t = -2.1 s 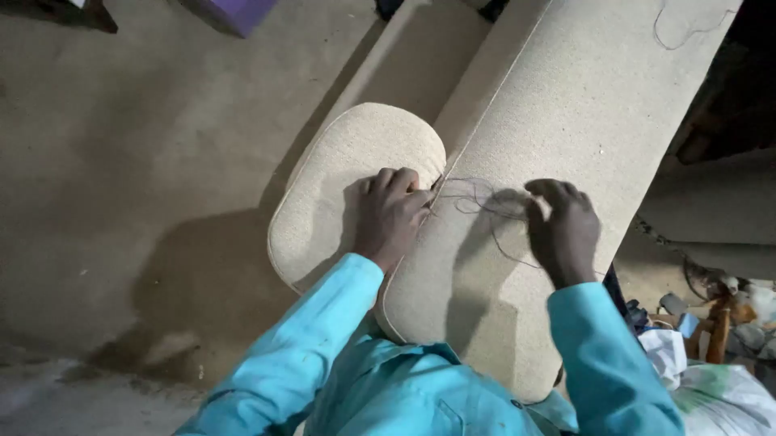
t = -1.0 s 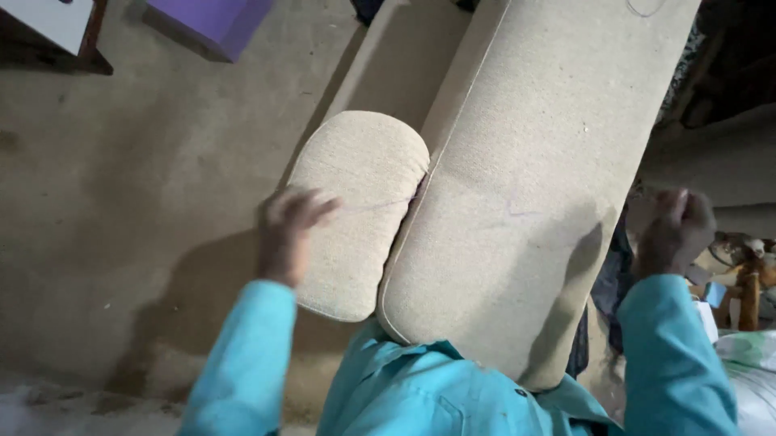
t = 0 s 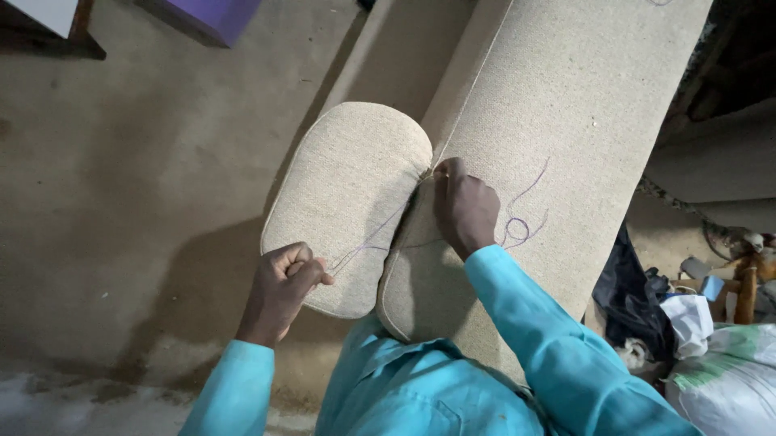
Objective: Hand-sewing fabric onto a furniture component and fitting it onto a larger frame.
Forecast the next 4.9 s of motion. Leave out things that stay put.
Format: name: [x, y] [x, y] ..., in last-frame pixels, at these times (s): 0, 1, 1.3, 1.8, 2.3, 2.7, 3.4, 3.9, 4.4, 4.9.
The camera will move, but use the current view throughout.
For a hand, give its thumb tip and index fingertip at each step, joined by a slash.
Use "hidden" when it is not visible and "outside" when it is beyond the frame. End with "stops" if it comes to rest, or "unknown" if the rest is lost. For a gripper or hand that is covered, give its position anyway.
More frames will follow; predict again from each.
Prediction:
purple sewing thread: [406, 240] [391, 238] [390, 233] [519, 220] [479, 226] [473, 226] [468, 228] [518, 224] [500, 225] [533, 229]
curved metal needle: [434, 173] [433, 175] [435, 174] [428, 176] hidden hidden [412, 202] [429, 198] [533, 168] [634, 139]
left hand: [328, 268]/[294, 284] [341, 242]/[327, 260] [372, 244]/[369, 233] [390, 211]/[393, 195] [395, 202]/[399, 188] [399, 210]/[397, 196] [401, 220]/[397, 205] [382, 254]/[373, 241] [401, 233]/[394, 238] [464, 259]/[423, 260]
right hand: [438, 177]/[439, 177] [437, 176]/[443, 179] [440, 180]/[447, 181] [427, 186]/[432, 182] [415, 172]/[416, 170] [414, 177]/[415, 176] [411, 178]/[415, 177] [441, 218]/[436, 202] [404, 246]/[391, 221] [666, 143]/[653, 150]

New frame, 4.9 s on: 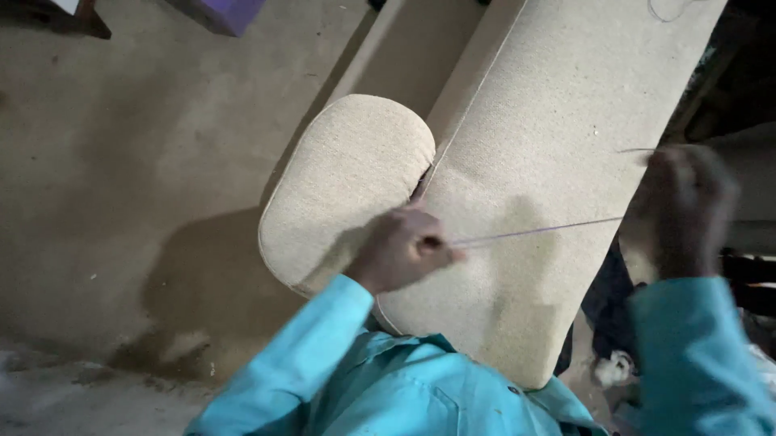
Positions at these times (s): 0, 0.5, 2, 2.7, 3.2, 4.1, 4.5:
purple sewing thread: [533, 231] [471, 230] [475, 226] [539, 219] [530, 223] [489, 222] [475, 239]
curved metal needle: [637, 150] [529, 166] hidden [442, 174] [427, 174] [504, 186] [539, 192]
left hand: [466, 256]/[424, 255] [397, 267]/[383, 281] [419, 264]/[418, 277] [395, 236]/[405, 219] [405, 210]/[404, 211] [382, 199]/[384, 213] [347, 275]/[326, 293]
right hand: [668, 155]/[655, 162] [538, 167]/[536, 161] [430, 185]/[441, 182] [436, 178]/[444, 175] [425, 181]/[428, 165] [685, 196]/[683, 204] [551, 208]/[545, 188]

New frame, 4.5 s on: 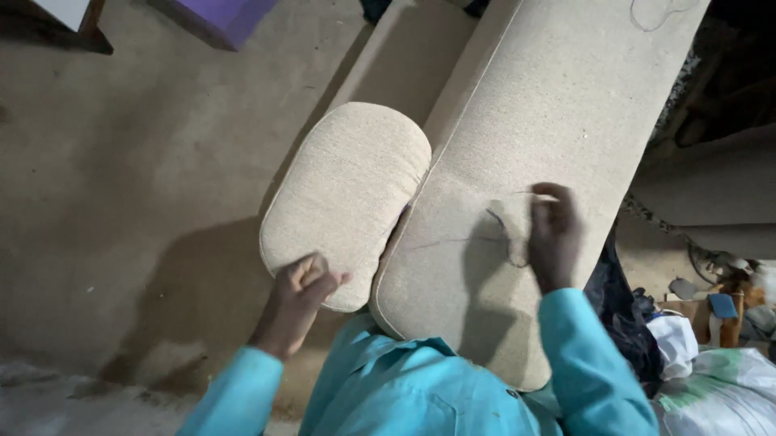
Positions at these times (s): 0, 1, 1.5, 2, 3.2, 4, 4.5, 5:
purple sewing thread: [467, 239] [495, 239] [494, 229] [441, 241] [481, 245] [518, 254] [412, 238] [405, 242]
curved metal needle: [527, 193] [422, 184] [416, 185] hidden hidden hidden [413, 189] hidden
left hand: [342, 275]/[322, 293] [349, 268]/[326, 271] [379, 258]/[386, 221] [387, 256]/[387, 220] [391, 242]/[385, 247] [364, 230]/[346, 241] [393, 266]/[381, 280] [391, 265]/[380, 279]
right hand: [539, 208]/[533, 189] [422, 192]/[427, 191] [414, 201]/[424, 197] [410, 201]/[411, 198] [389, 246]/[386, 234] [630, 199]/[630, 199] [415, 194]/[419, 185] [413, 199]/[416, 190]

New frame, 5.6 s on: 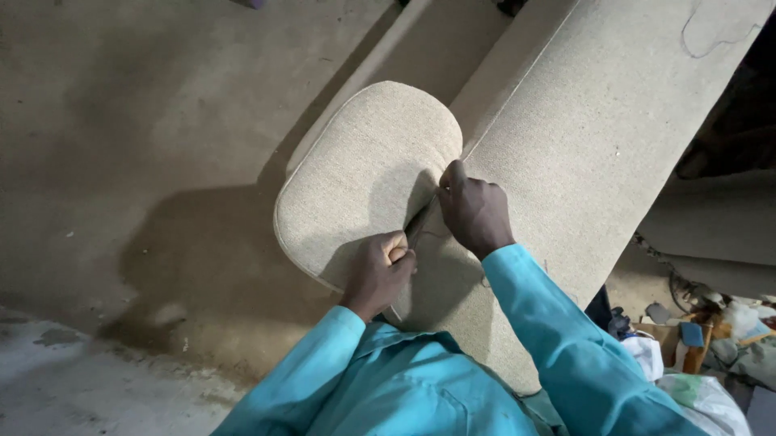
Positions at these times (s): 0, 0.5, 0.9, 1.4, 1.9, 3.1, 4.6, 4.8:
purple sewing thread: [433, 236] [438, 234] [483, 275] [474, 270] [543, 276] [538, 262] [444, 243] [447, 241]
left hand: [408, 253]/[398, 265] [410, 253]/[399, 266] [470, 282]/[459, 281] [412, 238]/[415, 215] [410, 224]/[410, 220] [375, 243]/[352, 252] [376, 238]/[368, 249] [384, 235]/[387, 241]
right hand: [440, 193]/[447, 186] [445, 191]/[452, 191] [435, 195]/[447, 197] [453, 190]/[457, 190] [439, 212]/[437, 197] [457, 198]/[458, 193] [431, 195]/[441, 187] [431, 192]/[437, 189]

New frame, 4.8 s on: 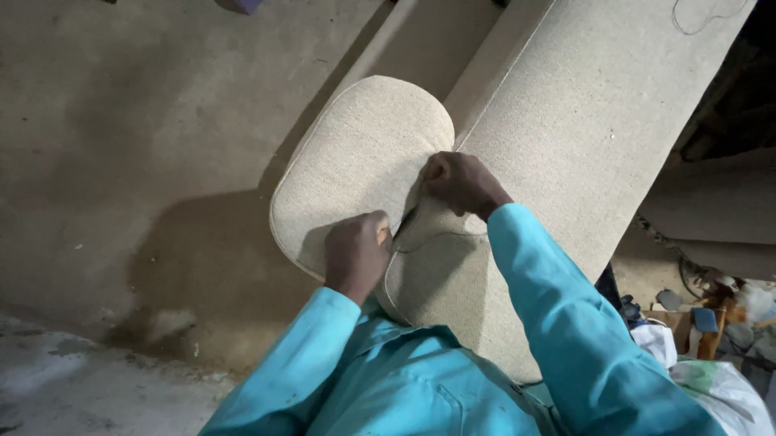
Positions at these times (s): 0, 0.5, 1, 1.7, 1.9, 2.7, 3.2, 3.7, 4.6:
purple sewing thread: [443, 236] [452, 235] [452, 295] [479, 225] [465, 223] [538, 253] [525, 241] stops
curved metal needle: hidden [439, 189] [431, 205] [417, 233] [518, 201] [445, 202] hidden hidden hidden
left hand: [379, 233]/[382, 239] [475, 325]/[473, 326] [398, 231]/[407, 215] [411, 224]/[413, 219] [497, 281]/[486, 254] [394, 252]/[390, 261] [397, 255]/[378, 270] [393, 255]/[382, 270] [383, 247]/[384, 233]
right hand: [425, 188]/[431, 185] [446, 193]/[452, 191] [430, 186]/[426, 181] [424, 243]/[418, 235] [527, 216]/[531, 201] [450, 209]/[445, 200] [426, 195]/[433, 185] [432, 195]/[439, 199] [428, 191]/[435, 191]

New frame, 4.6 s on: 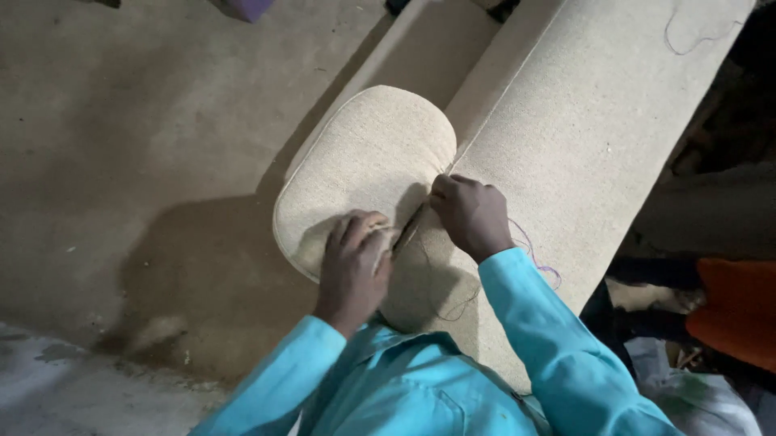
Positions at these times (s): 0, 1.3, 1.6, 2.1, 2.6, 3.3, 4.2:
purple sewing thread: [527, 254] [506, 244] [475, 245] [522, 273] [506, 268] [503, 258] [412, 266]
curved metal needle: hidden [681, 206] [522, 207] [444, 206] [430, 210] hidden hidden
left hand: [386, 253]/[387, 238] [384, 222]/[383, 241] [376, 253]/[347, 263] [358, 259]/[340, 268] [360, 263]/[338, 273] [358, 266]/[334, 272] [450, 353]/[441, 351]
right hand: [430, 198]/[437, 198] [683, 214]/[684, 213] [522, 220]/[516, 197] [444, 212]/[457, 212] [432, 213]/[447, 214] [429, 209]/[439, 210] [435, 212]/[432, 211]

